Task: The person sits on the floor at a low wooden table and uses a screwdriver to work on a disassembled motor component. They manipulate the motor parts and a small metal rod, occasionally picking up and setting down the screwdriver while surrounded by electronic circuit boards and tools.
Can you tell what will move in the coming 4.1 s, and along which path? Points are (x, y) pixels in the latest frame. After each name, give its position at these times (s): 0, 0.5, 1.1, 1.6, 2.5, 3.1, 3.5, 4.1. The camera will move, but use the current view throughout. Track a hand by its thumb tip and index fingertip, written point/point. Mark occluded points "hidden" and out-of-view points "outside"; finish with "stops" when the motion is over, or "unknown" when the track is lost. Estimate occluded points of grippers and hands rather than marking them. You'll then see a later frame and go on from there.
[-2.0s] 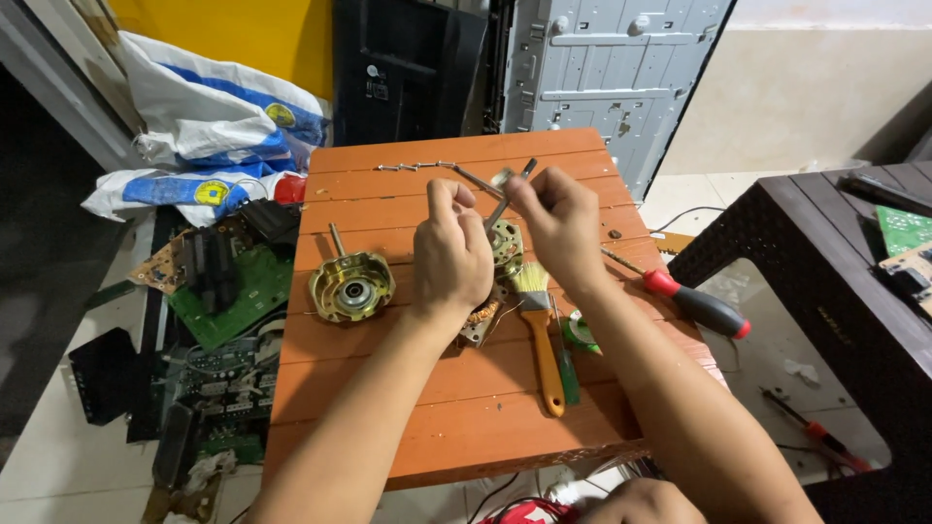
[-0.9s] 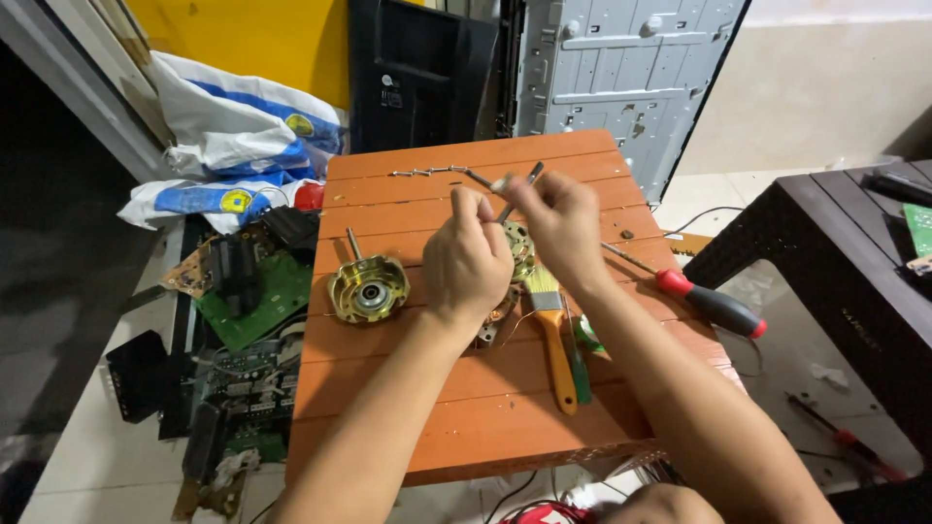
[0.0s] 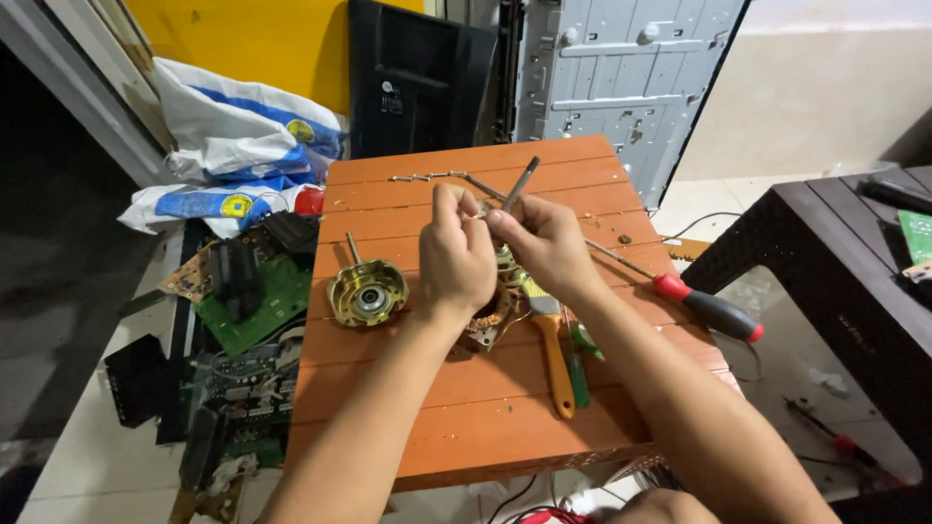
small piece of sandpaper: (486, 211) (488, 202) (595, 138) (560, 151) (532, 171) (526, 167) (521, 186) (500, 201)
left hand: (470, 220)/(474, 213) (486, 224)/(478, 213) (502, 218)/(488, 204) (503, 204)/(500, 205) (510, 219)/(507, 219) (512, 219)/(509, 220) (513, 221)/(508, 219) (500, 217)/(498, 214)
right hand: (497, 192)/(509, 221) (509, 182)/(521, 217) (603, 146)/(586, 165) (570, 159)/(557, 163) (528, 178)/(530, 204) (528, 167)/(531, 197) (520, 178)/(520, 204) (517, 191)/(522, 220)

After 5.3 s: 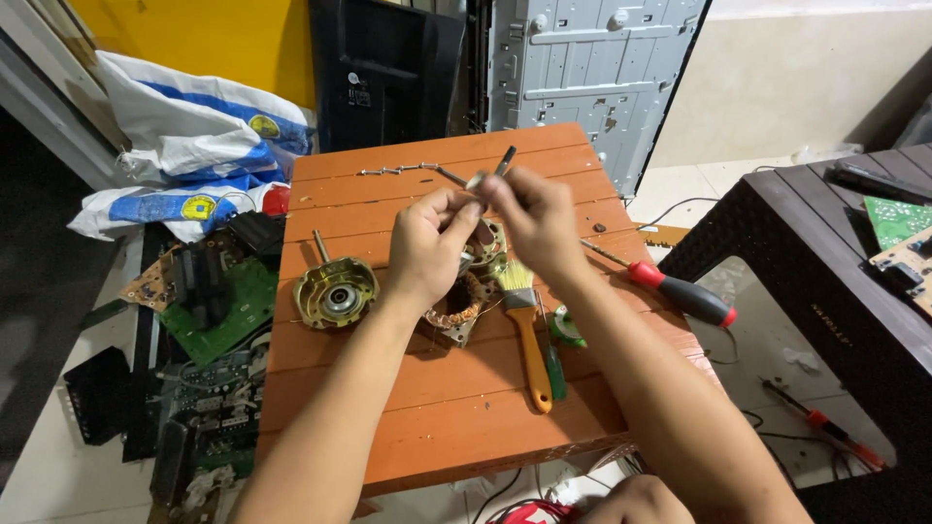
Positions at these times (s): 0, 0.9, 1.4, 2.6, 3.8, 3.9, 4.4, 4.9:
motor rotor with metal shaft: (481, 201) (478, 213) (479, 214) (471, 219) (253, 215) (154, 296) (247, 413) (140, 444)
small piece of sandpaper: (478, 182) (496, 161) (490, 166) (560, 141) (631, 156) (760, 188) hidden hidden
low orange table: (456, 303) (456, 303) (456, 303) (456, 303) (456, 303) (456, 303) (452, 289) (456, 323)
left hand: (476, 207)/(486, 216) (475, 215)/(482, 220) (476, 211)/(485, 218) (478, 205)/(487, 214) (237, 186)/(249, 190) (140, 256)/(152, 252) (264, 405)/(258, 429) (117, 447)/(125, 426)
right hand: (488, 181)/(492, 209) (486, 159)/(491, 196) (484, 171)/(490, 207) (571, 147)/(550, 171) (650, 156)/(640, 154) (763, 205)/(753, 198) (697, 356)/(691, 352) (777, 366)/(770, 365)

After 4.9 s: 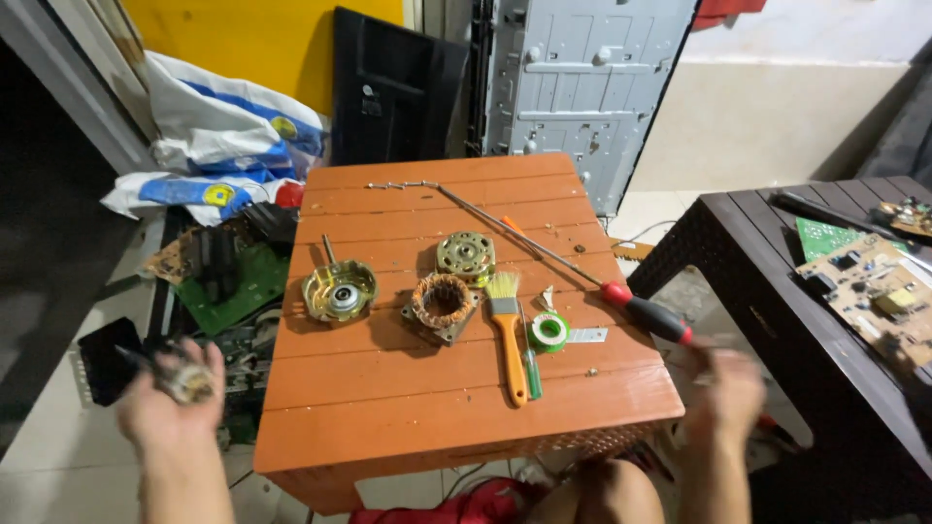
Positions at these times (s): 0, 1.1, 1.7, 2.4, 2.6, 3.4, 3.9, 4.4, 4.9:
motor rotor with metal shaft: (172, 374) (449, 202) (475, 212) (479, 209) (487, 201) (477, 210) (482, 206) stops
small piece of sandpaper: hidden (490, 194) (498, 174) (477, 190) (476, 196) (489, 182) (486, 181) (490, 178) (481, 190)
left hand: (153, 375)/(162, 357) (451, 201)/(450, 197) (474, 221)/(472, 214) (473, 221)/(472, 217) (476, 223)/(475, 217) (475, 218)/(471, 221) (477, 213)/(472, 212) (479, 220)/(477, 220) (476, 216)/(472, 222)
right hand: (715, 352)/(711, 352) (501, 199)/(494, 196) (494, 183)/(496, 207) (476, 188)/(481, 215) (488, 188)/(489, 219) stops

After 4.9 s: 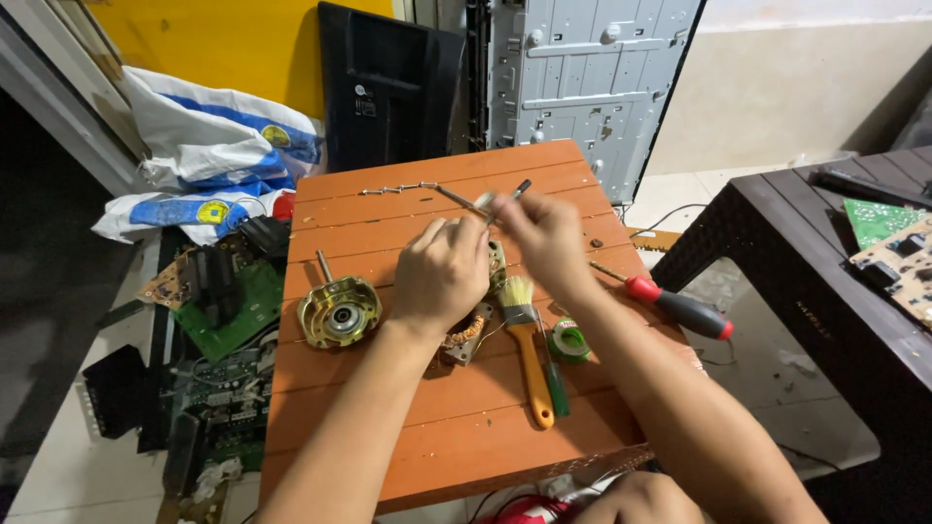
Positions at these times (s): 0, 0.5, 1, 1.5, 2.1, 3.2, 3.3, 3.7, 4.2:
motor rotor with metal shaft: (492, 218) (458, 214) (456, 227) (470, 241) (472, 234) (492, 216) (493, 216) (482, 218) (480, 221)
small piece of sandpaper: (486, 202) (550, 157) (512, 187) (487, 205) (483, 207) (477, 215) (473, 218) (488, 197) (491, 197)
left hand: (483, 233)/(479, 240) (459, 204)/(471, 202) (450, 198)/(472, 200) (438, 223)/(447, 200) (435, 214)/(434, 194) (450, 200)/(463, 227) (444, 201)/(458, 227) (439, 206)/(454, 222) (427, 200)/(454, 214)
right hand: (498, 199)/(503, 230) (554, 177)/(543, 175) (526, 196)/(516, 189) (501, 208)/(500, 223) (488, 210)/(493, 230) (491, 209)/(498, 236) (483, 217)/(490, 242) (492, 208)/(496, 235) (503, 207)/(499, 222)

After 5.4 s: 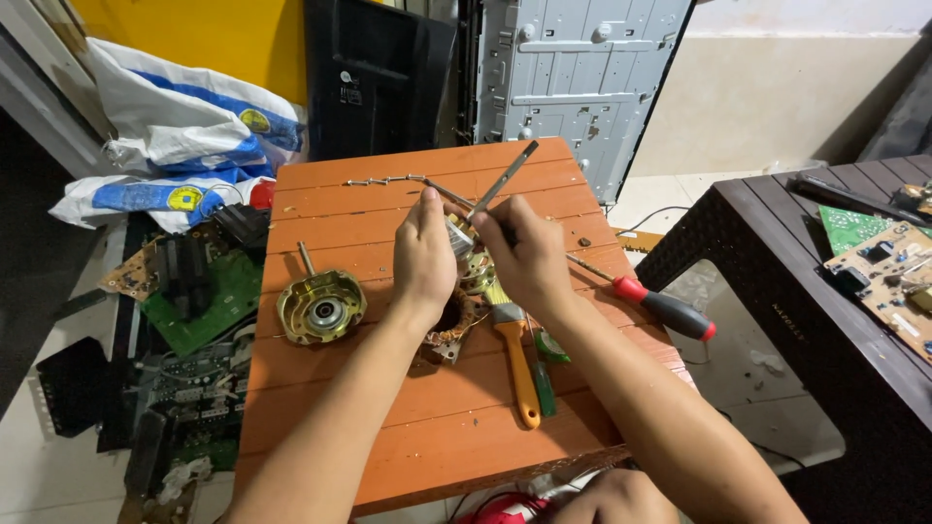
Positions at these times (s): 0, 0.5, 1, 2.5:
small piece of sandpaper: (475, 215) (494, 199) (481, 213) (508, 191)
left hand: (428, 193)/(461, 220) (433, 195)/(460, 221) (441, 197)/(456, 221) (450, 206)/(448, 211)
right hand: (483, 210)/(493, 228) (496, 200)/(504, 218) (486, 209)/(498, 224) (498, 190)/(505, 212)

